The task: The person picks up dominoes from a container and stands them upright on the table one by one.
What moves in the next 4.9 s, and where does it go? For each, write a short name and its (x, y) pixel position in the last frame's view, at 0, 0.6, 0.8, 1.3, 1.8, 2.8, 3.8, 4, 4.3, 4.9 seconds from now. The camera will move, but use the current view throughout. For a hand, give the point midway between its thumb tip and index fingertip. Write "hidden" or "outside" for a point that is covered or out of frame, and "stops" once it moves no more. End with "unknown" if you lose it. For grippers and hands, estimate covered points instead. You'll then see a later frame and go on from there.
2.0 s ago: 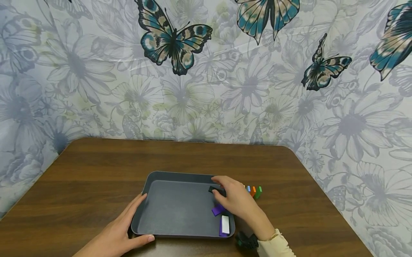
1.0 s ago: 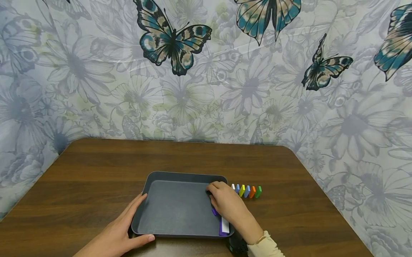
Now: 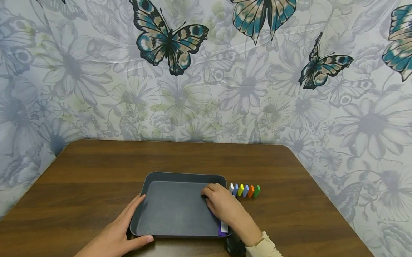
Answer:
black domino: (205, 197) (202, 200) (202, 201) (203, 204) (203, 204) (205, 202) (212, 207) (213, 207) (216, 203) (226, 197)
right hand: (203, 199) (199, 204) (198, 204) (198, 204) (197, 205) (203, 205) (211, 210) (213, 210) (215, 207) (225, 200)

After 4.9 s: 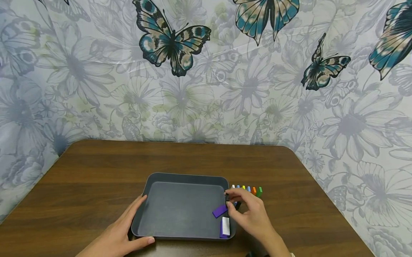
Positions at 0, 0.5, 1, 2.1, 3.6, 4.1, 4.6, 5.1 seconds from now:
black domino: (227, 198) (241, 192) (246, 190) (246, 197) (245, 201) stops
right hand: (227, 201) (240, 195) (246, 192) (247, 198) (244, 202) (245, 200) (243, 196) (234, 195)

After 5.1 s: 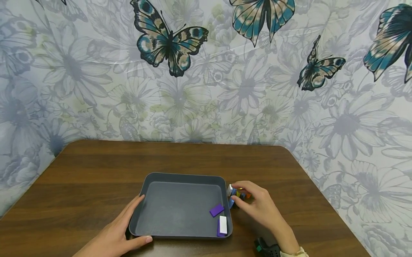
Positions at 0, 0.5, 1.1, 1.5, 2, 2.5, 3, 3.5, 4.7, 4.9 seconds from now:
right hand: (231, 195) (223, 199) (213, 205) (211, 210) (209, 214) stops

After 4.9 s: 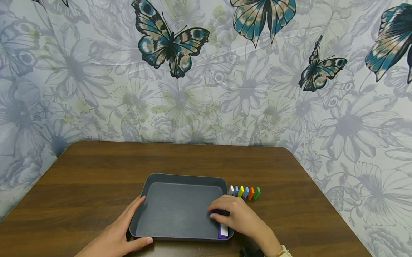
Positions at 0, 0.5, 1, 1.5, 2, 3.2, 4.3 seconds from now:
purple domino: (217, 212) (216, 211) (218, 207) (220, 205) (226, 201) (237, 195) (250, 192)
right hand: (208, 217) (209, 214) (214, 211) (217, 209) (223, 206) (237, 198) (248, 195)

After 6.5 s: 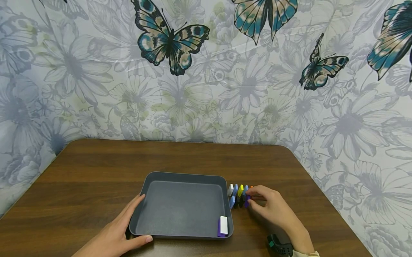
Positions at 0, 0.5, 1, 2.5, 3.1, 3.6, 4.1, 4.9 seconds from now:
right hand: (248, 200) (249, 200) (248, 197) (227, 209) (220, 215) (215, 220) (213, 223) (212, 226)

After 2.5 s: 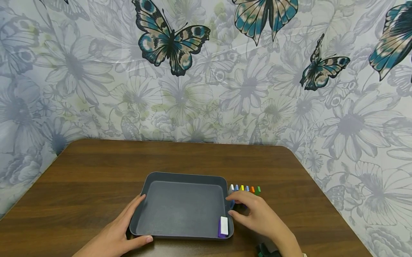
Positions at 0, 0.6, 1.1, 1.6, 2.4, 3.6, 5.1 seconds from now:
white domino: (224, 226) (224, 226) (224, 226) (224, 223) (222, 232) (214, 228) (217, 224)
right hand: (228, 210) (221, 215) (216, 221) (213, 223) (212, 227) (209, 231) (209, 230)

